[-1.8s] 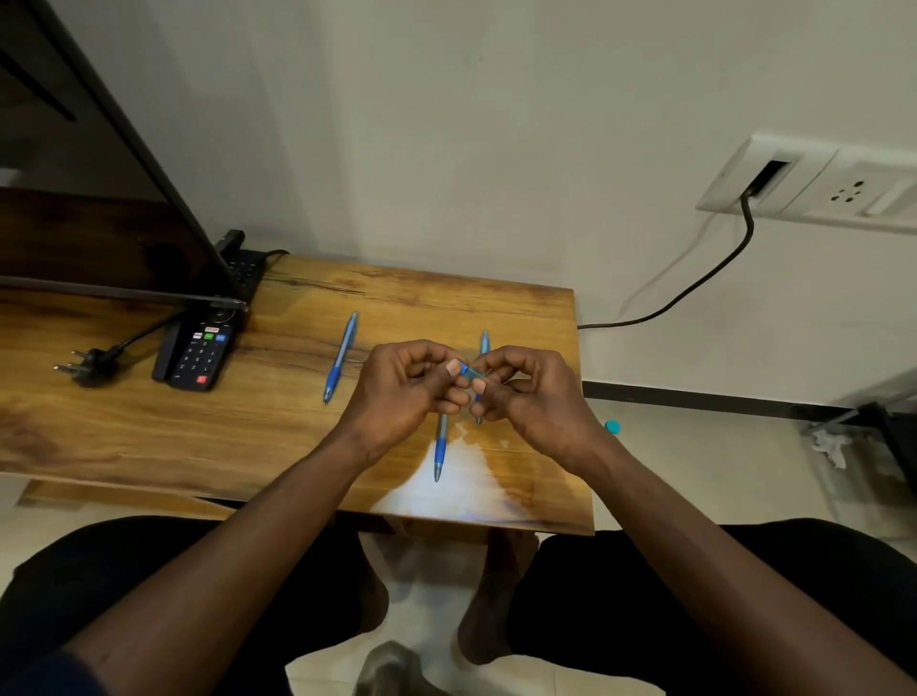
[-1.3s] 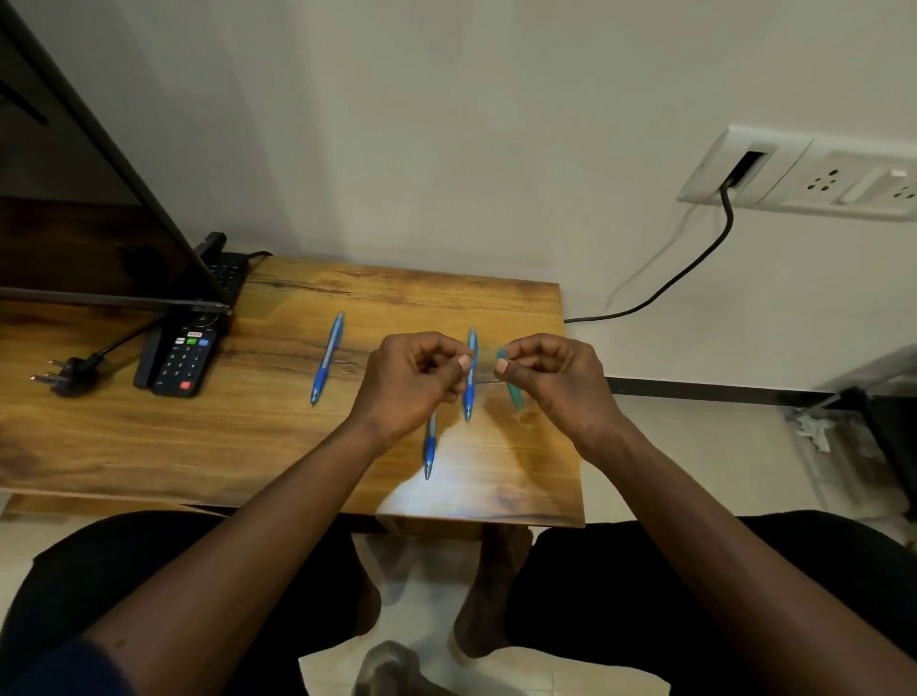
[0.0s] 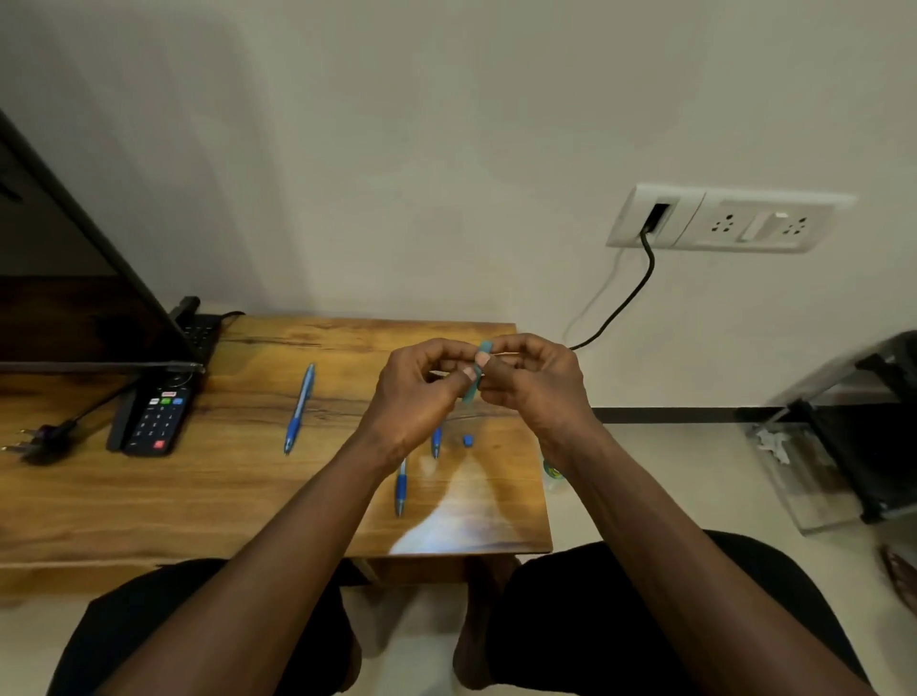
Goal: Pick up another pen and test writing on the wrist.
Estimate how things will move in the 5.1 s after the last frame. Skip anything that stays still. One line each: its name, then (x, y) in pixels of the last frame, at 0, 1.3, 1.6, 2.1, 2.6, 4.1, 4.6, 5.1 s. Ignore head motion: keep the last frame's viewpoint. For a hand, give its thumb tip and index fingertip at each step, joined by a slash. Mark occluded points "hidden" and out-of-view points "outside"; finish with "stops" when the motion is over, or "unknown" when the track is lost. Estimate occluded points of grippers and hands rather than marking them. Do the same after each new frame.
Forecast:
teal pencil lead case: (479, 370) (440, 383) (441, 383) (446, 384) (447, 378) (493, 435) (494, 466) (493, 471)
left hand: (470, 365)/(482, 355) (437, 372)/(447, 370) (438, 373)/(448, 373) (428, 376)/(435, 375) (429, 375)/(439, 375) (491, 432)/(488, 421) (496, 458)/(486, 443) (483, 424)/(472, 429)
right hand: (479, 357)/(485, 351) (464, 389)/(451, 389) (464, 393)/(451, 393) (466, 389)/(453, 386) (468, 376)/(457, 376) (527, 358)/(520, 362) (544, 357)/(536, 356) (528, 351)/(523, 354)

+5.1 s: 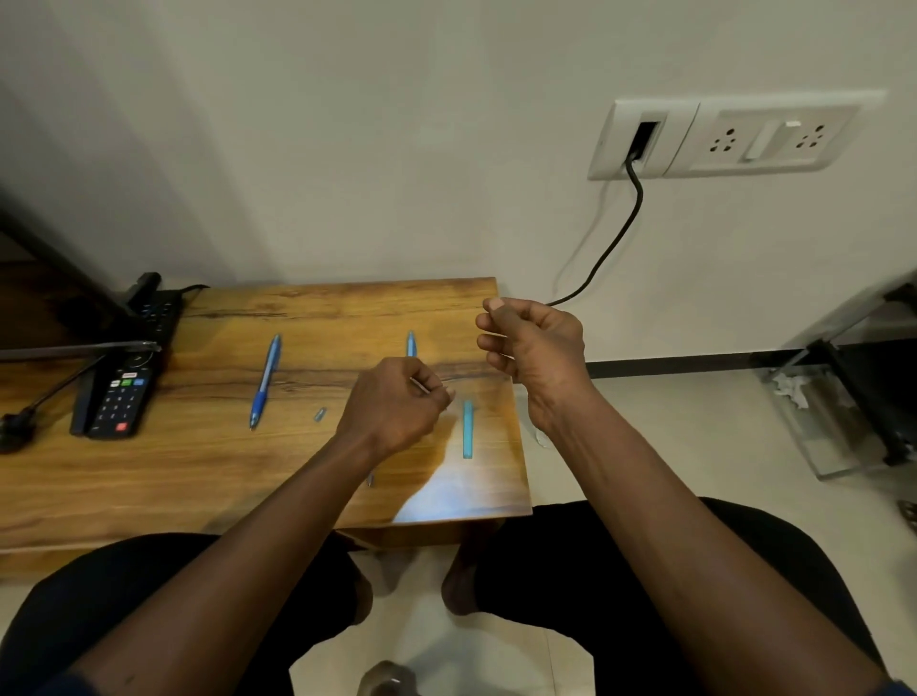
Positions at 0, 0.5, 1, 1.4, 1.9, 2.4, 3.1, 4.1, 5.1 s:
blue mechanical pencil: (371, 479) (371, 479) (321, 433) (231, 378) (146, 394) (140, 403) (162, 410) (126, 411) (116, 438)
left hand: (452, 385)/(439, 391) (399, 412)/(367, 401) (374, 422)/(358, 405) (348, 376)/(358, 353) (322, 380)/(333, 354) (322, 384)/(333, 362) (329, 388)/(338, 366) (335, 383)/(343, 358) (294, 383)/(294, 366)
right hand: (490, 303)/(487, 307) (450, 309)/(448, 315) (423, 326)/(422, 331) (401, 309)/(401, 315) (351, 330)/(350, 336) (347, 337)/(347, 341) (349, 342)/(349, 346) (351, 348)/(336, 333) (350, 353)/(338, 335)

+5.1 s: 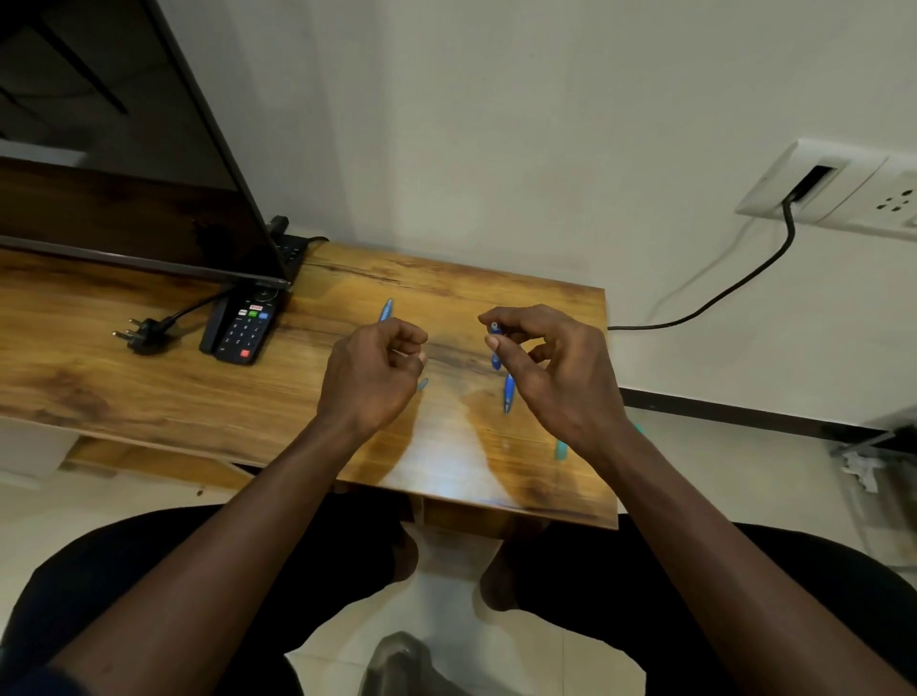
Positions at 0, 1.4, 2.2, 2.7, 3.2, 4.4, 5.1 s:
teal pencil lead case: (562, 449) (562, 449) (562, 449) (562, 449) (562, 449) (562, 449) (574, 422)
blue mechanical pencil: (503, 370) (517, 392) (526, 397) (532, 398) (530, 402) (493, 469) (493, 469)
left hand: (418, 350)/(421, 334) (461, 340)/(467, 324) (487, 334)/(492, 322) (490, 342)/(493, 330) (494, 347)/(489, 338) (469, 375)/(454, 355) (548, 390)/(543, 384)
right hand: (496, 334)/(487, 315) (513, 359)/(496, 335) (508, 364)/(507, 345) (508, 366)/(511, 349) (507, 369)/(508, 356) (546, 369)/(556, 374) (552, 420)/(575, 407)

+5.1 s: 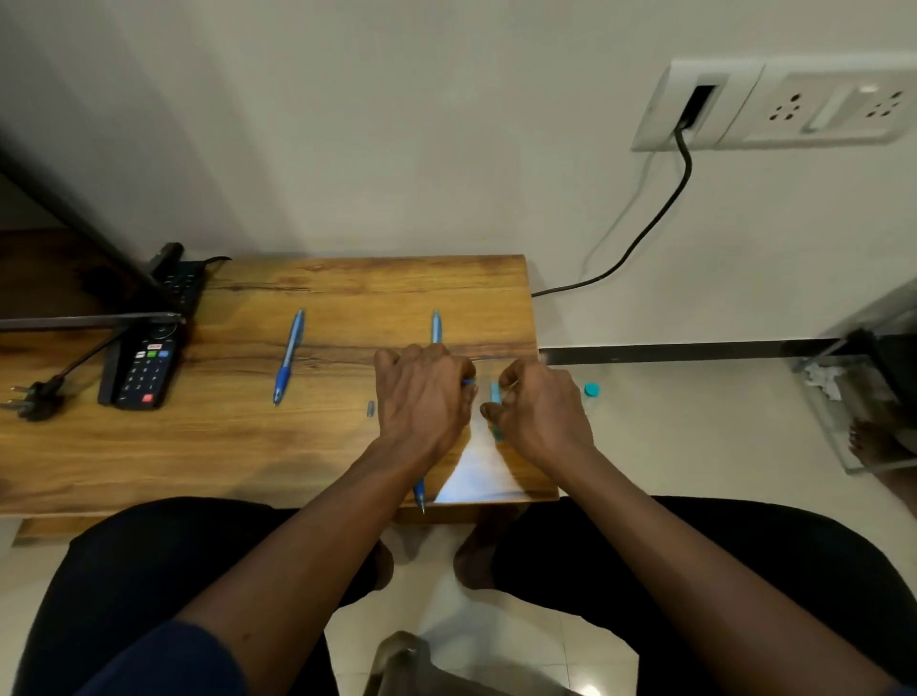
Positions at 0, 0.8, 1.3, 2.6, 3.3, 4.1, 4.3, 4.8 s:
teal pencil lead case: (496, 402) (498, 374) (500, 369) (495, 407) (464, 400) stops
small blue lead case cap: (470, 382) (474, 359) (482, 355) (491, 378) stops
blue mechanical pencil: (420, 491) (420, 491) (420, 491) (420, 491) (404, 458) (411, 436) (405, 430) (398, 422)
small translucent blue pencil end cap: (370, 409) hidden hidden hidden hidden hidden hidden (348, 382)
left hand: (470, 373)/(467, 367) (466, 364)/(470, 352) (471, 355)/(470, 342) (443, 377)/(438, 349) (375, 395)/(370, 367) (369, 404)/(365, 386) (355, 397)/(360, 376) (344, 379)/(354, 367)
right hand: (482, 402)/(504, 384) (497, 379)/(491, 373) (492, 365)/(483, 356) (484, 391)/(500, 389) (395, 429)/(428, 424) (397, 421)/(410, 416) (397, 413)/(405, 408) (387, 407)/(399, 401)

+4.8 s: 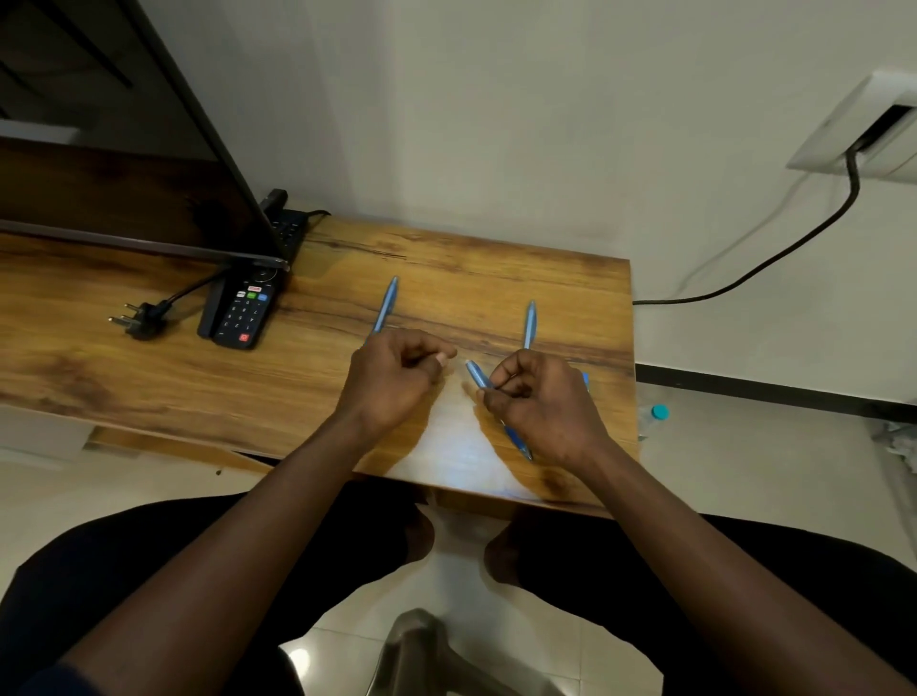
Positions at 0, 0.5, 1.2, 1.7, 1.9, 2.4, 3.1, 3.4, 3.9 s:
blue mechanical pencil: (499, 410) (496, 408) (496, 395) (496, 394) (500, 397) (496, 392) (613, 283) (631, 259) (637, 237)
small translucent blue pencil end cap: (444, 359) (459, 355) (464, 361) (468, 350) (472, 349) (478, 335) (686, 236) (723, 218) (729, 192)
left hand: (438, 355)/(450, 345) (447, 350)/(456, 342) (455, 354)/(460, 347) (458, 345)/(461, 339) (462, 349)/(466, 341) (470, 344)/(473, 326) (549, 345)/(549, 313) (568, 314)/(567, 276) (557, 305)/(562, 258)
right hand: (479, 392)/(492, 388) (477, 390)/(490, 384) (484, 389)/(488, 378) (480, 381)/(486, 370) (483, 381)/(488, 371) (485, 373)/(488, 362) (686, 226)/(657, 265) (723, 206)/(694, 246) (725, 180)/(695, 227)

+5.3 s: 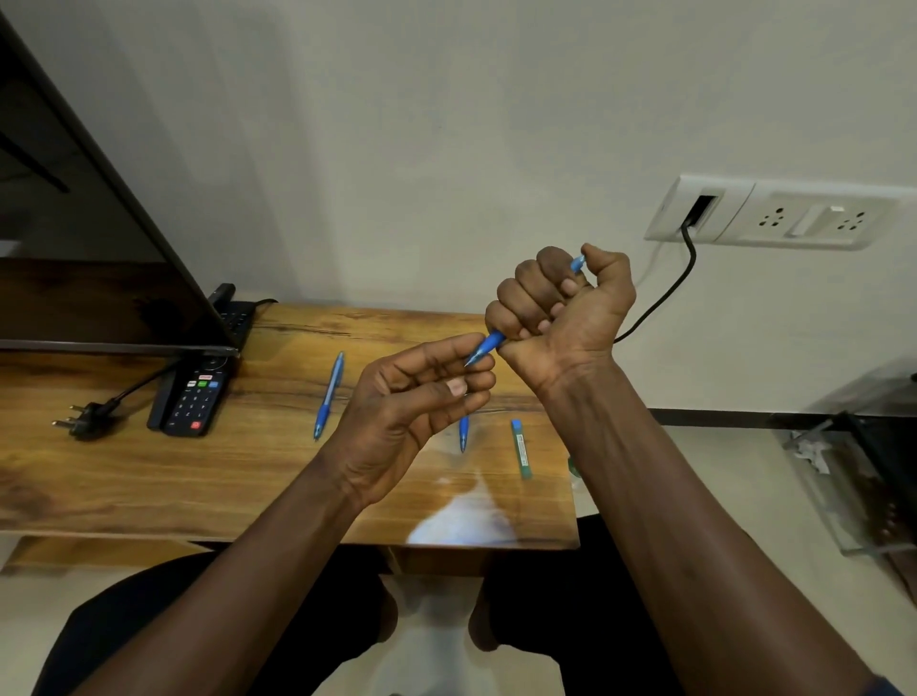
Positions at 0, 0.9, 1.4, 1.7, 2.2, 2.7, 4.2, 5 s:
blue mechanical pencil: (524, 311) (524, 322) (525, 331) (525, 332) (526, 314) stops
small translucent blue pencil end cap: (579, 261) (576, 277) (574, 293) (577, 293) (577, 261) (571, 262) (579, 280) (580, 274)
left hand: (463, 386)/(475, 342) (468, 376)/(477, 344) (479, 387)/(482, 343) (478, 386)/(480, 344) (475, 382)/(477, 343) (478, 381)/(478, 346) (473, 368)/(473, 342) (473, 364)/(472, 338)
right hand: (575, 251)/(568, 295) (571, 265)/(565, 299) (573, 285)/(561, 308) (574, 285)/(562, 309) (580, 251)/(554, 299) (569, 253)/(551, 301) (578, 271)/(559, 309) (578, 264)/(562, 308)

